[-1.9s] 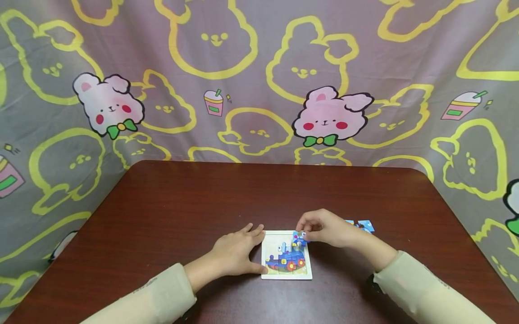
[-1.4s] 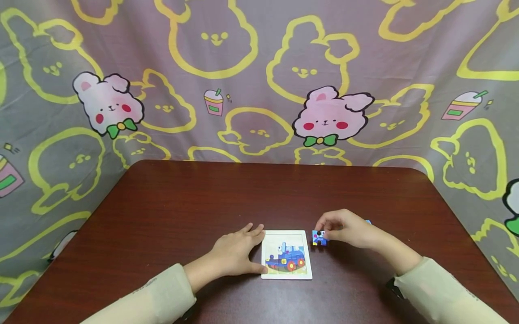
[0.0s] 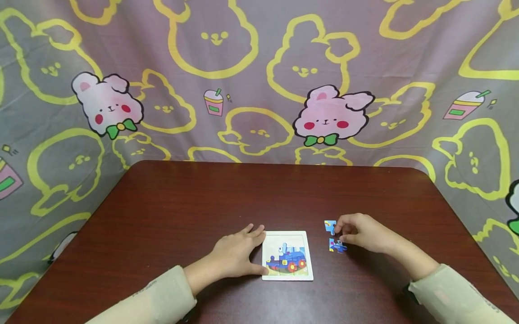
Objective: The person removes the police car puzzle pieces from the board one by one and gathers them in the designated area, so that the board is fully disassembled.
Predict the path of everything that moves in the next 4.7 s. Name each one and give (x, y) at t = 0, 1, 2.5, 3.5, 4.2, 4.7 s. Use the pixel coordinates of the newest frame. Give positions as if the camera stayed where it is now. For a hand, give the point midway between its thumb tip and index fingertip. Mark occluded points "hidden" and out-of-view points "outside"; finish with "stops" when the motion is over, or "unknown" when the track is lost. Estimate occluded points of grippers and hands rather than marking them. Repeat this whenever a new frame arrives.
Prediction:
blue puzzle piece with eye and yellow dot: (285, 253) (285, 253) (284, 254) (286, 251) (289, 249) (306, 247)
right hand: (337, 239) (284, 257) (285, 261) (283, 252) (282, 248) (301, 243)

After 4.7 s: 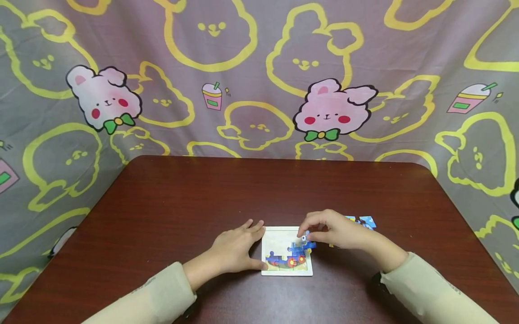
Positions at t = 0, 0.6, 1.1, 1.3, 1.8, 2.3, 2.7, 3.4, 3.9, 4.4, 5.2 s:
blue puzzle piece with eye and yellow dot: (306, 243) (338, 240) (357, 239) (359, 240) stops
right hand: (301, 240) (333, 237) (350, 234) (351, 235) (352, 235) (354, 232) (338, 234) (294, 251) (293, 254) (293, 255) (292, 249)

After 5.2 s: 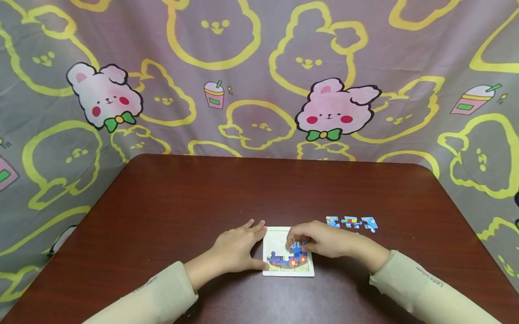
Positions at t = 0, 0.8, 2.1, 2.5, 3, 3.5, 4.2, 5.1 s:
blue puzzle piece with car rear: (298, 248) (320, 237) (375, 235) (383, 237) (381, 242) stops
right hand: (294, 249) (317, 236) (372, 232) (379, 234) (378, 239) (381, 237) (351, 234) (282, 253)

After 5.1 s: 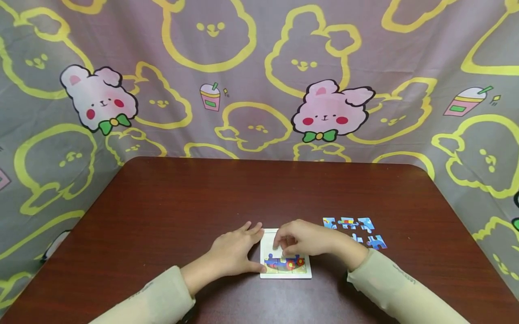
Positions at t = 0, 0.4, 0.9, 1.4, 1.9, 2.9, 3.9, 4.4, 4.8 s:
corner puzzle piece with front bumper: (272, 265) (272, 265) (271, 265) (271, 264) (271, 264) (270, 265) (288, 262) (305, 262) (320, 263)
right hand: (279, 254) (274, 260) (273, 263) (272, 262) (274, 259) (271, 260) (289, 254) (307, 255) (321, 258)

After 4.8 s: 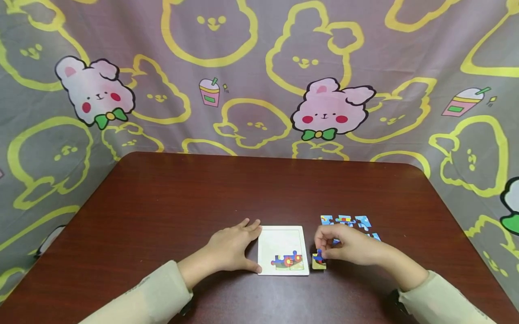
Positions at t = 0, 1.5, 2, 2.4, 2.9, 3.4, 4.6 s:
corner puzzle piece with front bumper: (319, 260) (339, 266) stops
right hand: (320, 255) (322, 252) (290, 259) (290, 262) (290, 263) (290, 262) (286, 262)

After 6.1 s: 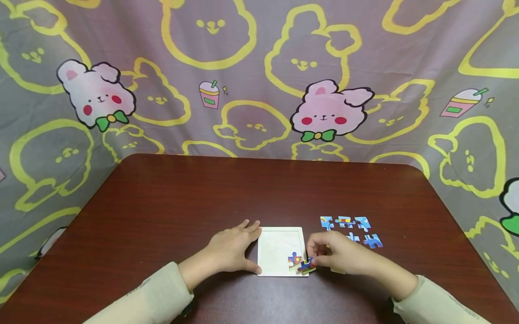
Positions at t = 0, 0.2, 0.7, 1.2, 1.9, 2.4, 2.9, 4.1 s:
edge puzzle piece with red wheel: (307, 266) (314, 264) (341, 255) (361, 258) (361, 265) (361, 266) (361, 266) hidden
right hand: (312, 263) (318, 260) (346, 251) (366, 255) (365, 259) (353, 253) (321, 250) (292, 262)

